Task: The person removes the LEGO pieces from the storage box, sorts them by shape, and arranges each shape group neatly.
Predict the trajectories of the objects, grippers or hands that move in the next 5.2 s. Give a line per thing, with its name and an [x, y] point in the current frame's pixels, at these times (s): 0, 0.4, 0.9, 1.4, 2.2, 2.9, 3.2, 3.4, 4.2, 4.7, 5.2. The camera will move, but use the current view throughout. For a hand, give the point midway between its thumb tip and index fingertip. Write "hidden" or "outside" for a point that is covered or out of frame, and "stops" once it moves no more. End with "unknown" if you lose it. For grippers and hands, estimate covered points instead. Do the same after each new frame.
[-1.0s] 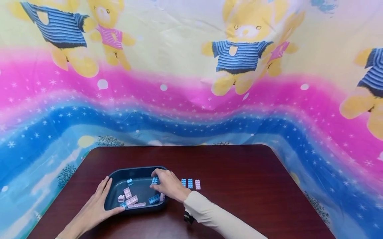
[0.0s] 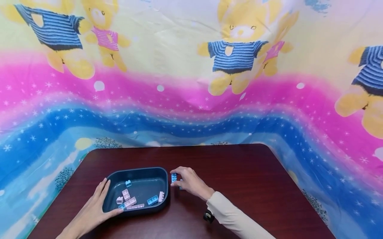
blue rectangular LEGO brick: [174, 178] [183, 179] [195, 181] [202, 182] stops
right hand: [172, 180] [181, 181] [194, 182] [201, 183] [203, 184] [186, 172] [170, 170] [158, 173] [139, 194] [132, 199] [127, 205]

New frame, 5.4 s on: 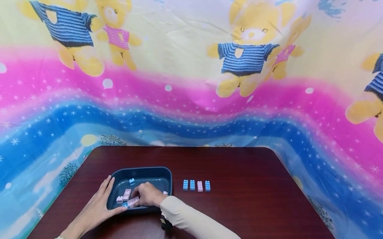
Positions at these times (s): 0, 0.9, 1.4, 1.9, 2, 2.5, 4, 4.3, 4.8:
pink rectangular LEGO brick: [133, 201] [136, 197] [139, 190] [142, 188] [142, 188] [144, 189] [165, 183] [172, 181] [187, 182]
right hand: [133, 204] [138, 198] [138, 190] [141, 190] [140, 191] [142, 193] [163, 184] [170, 183] [185, 183]

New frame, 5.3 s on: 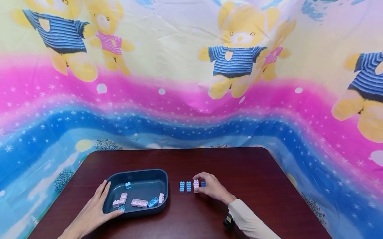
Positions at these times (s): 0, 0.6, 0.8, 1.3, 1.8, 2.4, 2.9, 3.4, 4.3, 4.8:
pink rectangular LEGO brick: [196, 184] [210, 186] stops
long pink LEGO brick: [139, 203] [139, 203] [139, 203] [139, 203] [139, 203] [139, 203] [139, 203] [139, 203] [134, 205] [128, 206]
right hand: [196, 185] [210, 186] [211, 187] [210, 188] [208, 182] [177, 174] [153, 176] [143, 190] [132, 201] [127, 209]

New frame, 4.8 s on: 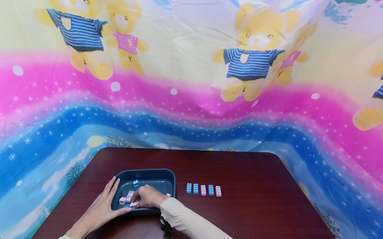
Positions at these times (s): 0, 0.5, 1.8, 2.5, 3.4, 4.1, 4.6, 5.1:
long pink LEGO brick: [136, 204] [139, 200] [148, 190] [161, 191] [181, 193] [194, 209] [194, 216] [194, 216]
right hand: [135, 207] [138, 203] [145, 188] [158, 190] [178, 193] [191, 209] [192, 216] [190, 217]

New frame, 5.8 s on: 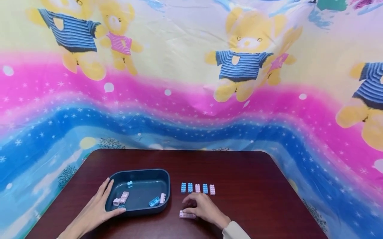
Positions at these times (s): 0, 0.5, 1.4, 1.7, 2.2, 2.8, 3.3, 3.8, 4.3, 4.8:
pink rectangular LEGO brick: [124, 197] [124, 197] [124, 197] [124, 197] [124, 197] [124, 196] [123, 196] [125, 194] [132, 195] [139, 193]
right hand: [184, 209] [177, 194] [143, 191] [135, 195] [127, 197] [124, 198] [123, 197] [123, 195] [129, 198] [137, 197]

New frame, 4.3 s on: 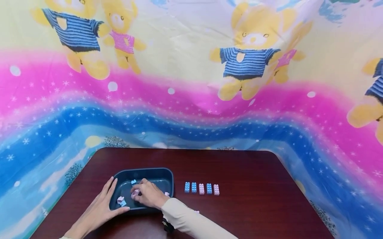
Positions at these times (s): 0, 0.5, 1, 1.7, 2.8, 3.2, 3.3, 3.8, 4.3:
pink rectangular LEGO brick: [135, 194] [143, 193] [150, 192] [158, 188] [177, 183] [186, 182] [188, 182] [201, 183] [211, 183]
right hand: [132, 197] [141, 196] [149, 193] [156, 191] [175, 184] [184, 183] [186, 183] [201, 184] [211, 184]

